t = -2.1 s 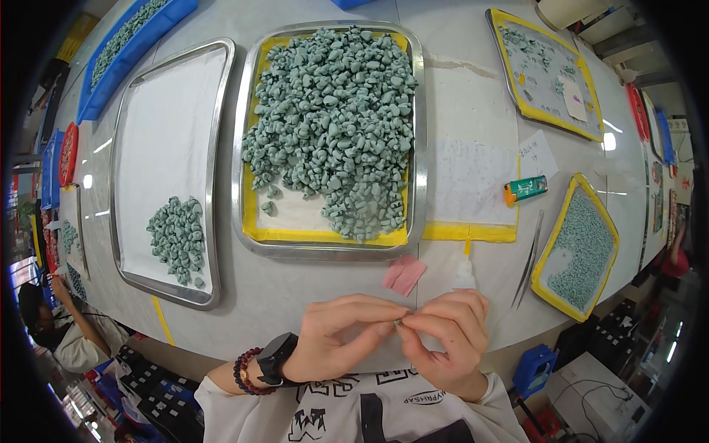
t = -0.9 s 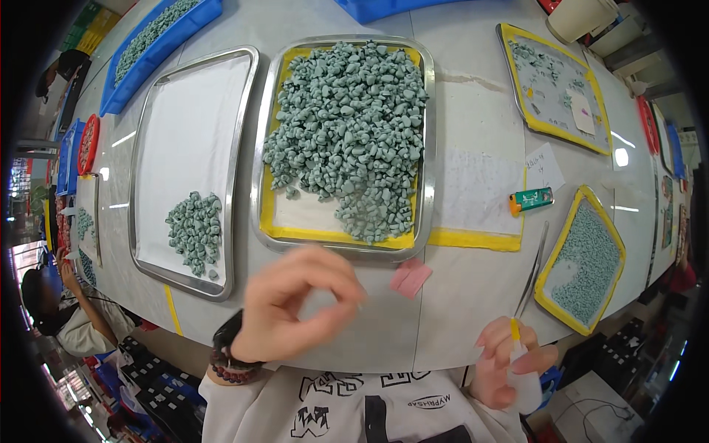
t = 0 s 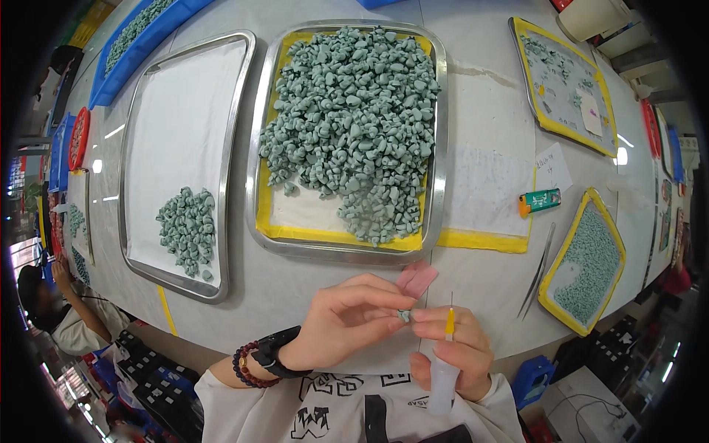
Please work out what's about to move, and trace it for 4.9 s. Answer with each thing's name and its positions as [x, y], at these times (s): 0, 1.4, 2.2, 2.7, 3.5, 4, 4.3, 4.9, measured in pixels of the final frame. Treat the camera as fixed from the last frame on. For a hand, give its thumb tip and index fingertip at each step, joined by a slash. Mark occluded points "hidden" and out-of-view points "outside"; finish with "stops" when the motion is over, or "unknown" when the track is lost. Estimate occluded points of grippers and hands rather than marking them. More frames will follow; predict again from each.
white glue bottle with yellow nozzle: [444, 377] [465, 372] [467, 372] [468, 299] [476, 293] stops
green stone cluster: [404, 316] hidden [401, 315] [408, 320] [409, 331] stops
right hand: [403, 357]/[439, 341] [448, 392]/[429, 339] [451, 393]/[433, 339] [486, 294]/[484, 278] [579, 277]/[582, 272] stops

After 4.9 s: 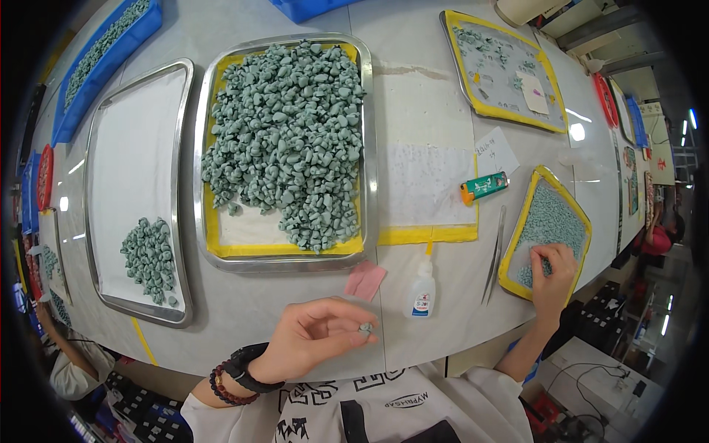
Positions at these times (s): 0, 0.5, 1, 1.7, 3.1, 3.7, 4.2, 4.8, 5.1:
tiny green stone chip: hidden [394, 329] [373, 323] [371, 329] hidden hidden hidden hidden hidden
right hand: [538, 254]/[541, 253] [408, 333]/[409, 328] [388, 327]/[386, 321] [384, 334]/[383, 329] [391, 331]/[381, 327] [383, 332]/[382, 326] stops

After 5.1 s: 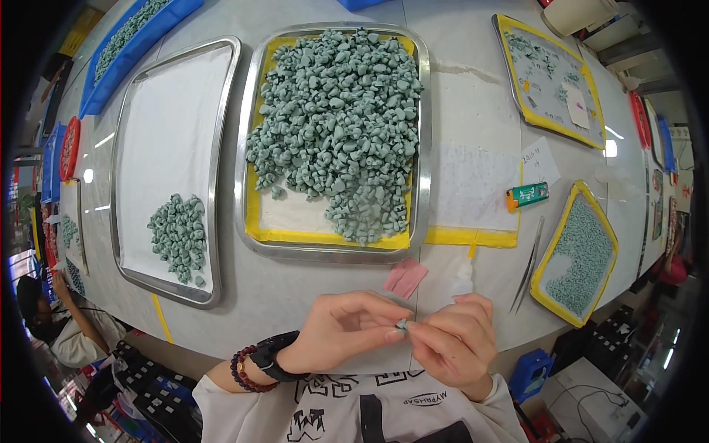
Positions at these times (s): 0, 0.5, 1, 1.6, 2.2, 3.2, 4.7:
white glue bottle with yellow nozzle: [463, 285] [463, 285] [463, 285] [463, 285] [463, 285] [463, 285] [463, 373]
green stone cluster: [278, 193] [278, 193] [278, 193] [278, 193] [278, 193] [278, 193] [388, 311]
left hand: [392, 337]/[405, 314] [389, 334]/[400, 314] [388, 335]/[403, 321] [387, 329]/[402, 314] [389, 331]/[401, 316] [218, 240]/[217, 224] [379, 322]/[394, 300]
right hand: [417, 330]/[415, 327] [418, 332]/[417, 323] [413, 332]/[418, 326] [414, 328]/[414, 322] [415, 328]/[418, 322] [450, 318]/[465, 287] [457, 395]/[425, 336]

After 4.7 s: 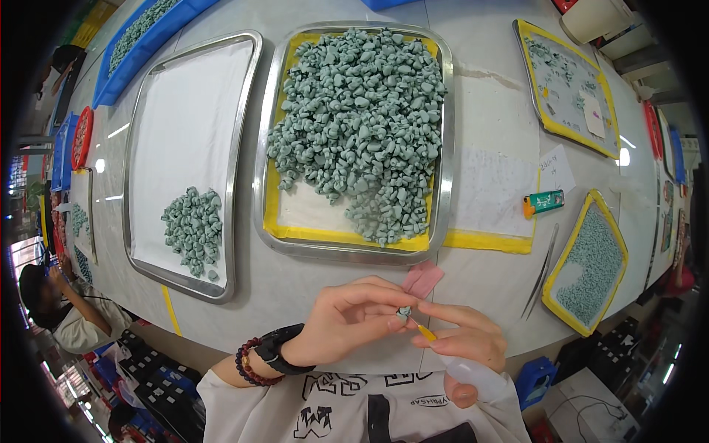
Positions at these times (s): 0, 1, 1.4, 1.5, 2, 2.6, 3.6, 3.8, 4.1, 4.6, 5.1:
white glue bottle with yellow nozzle: [476, 377] [479, 375] [479, 374] [481, 375] [468, 307] [465, 292] stops
left hand: [394, 323]/[411, 302] [396, 328]/[408, 303] [394, 328]/[407, 304] [395, 327]/[407, 304] [385, 327]/[394, 309] [389, 327]/[399, 308] [397, 327]/[415, 308] [399, 328]/[417, 308] [396, 323]/[414, 305] [395, 327]/[413, 313] [386, 327]/[407, 316]
right hand: [469, 398]/[440, 339] [458, 392]/[437, 342] [470, 391]/[441, 340] [469, 393]/[441, 340] [468, 297]/[473, 288] [564, 278]/[567, 275] [425, 327]/[425, 324] [423, 328]/[423, 325] [418, 327]/[417, 322] stops

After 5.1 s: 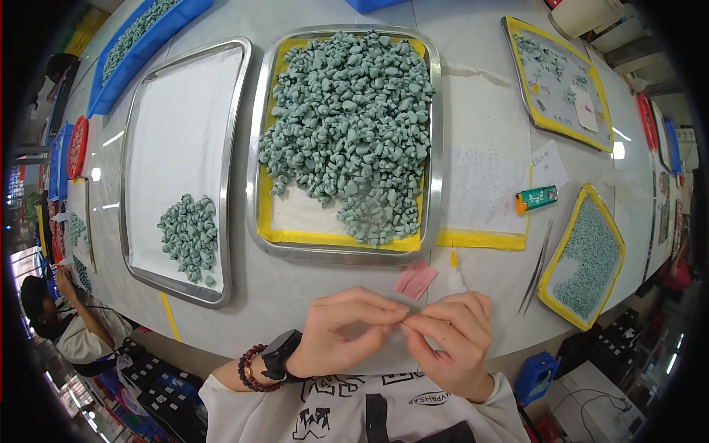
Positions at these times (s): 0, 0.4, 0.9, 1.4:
white glue bottle with yellow nozzle: [455, 286] [455, 286] [477, 350] [435, 375]
left hand: [382, 327]/[402, 316] [220, 267]/[219, 248] [276, 209]/[286, 189] [400, 341]/[421, 323]
right hand: [413, 330]/[415, 322] [453, 332]/[466, 305] [432, 357]/[477, 324] [396, 369]/[415, 352]

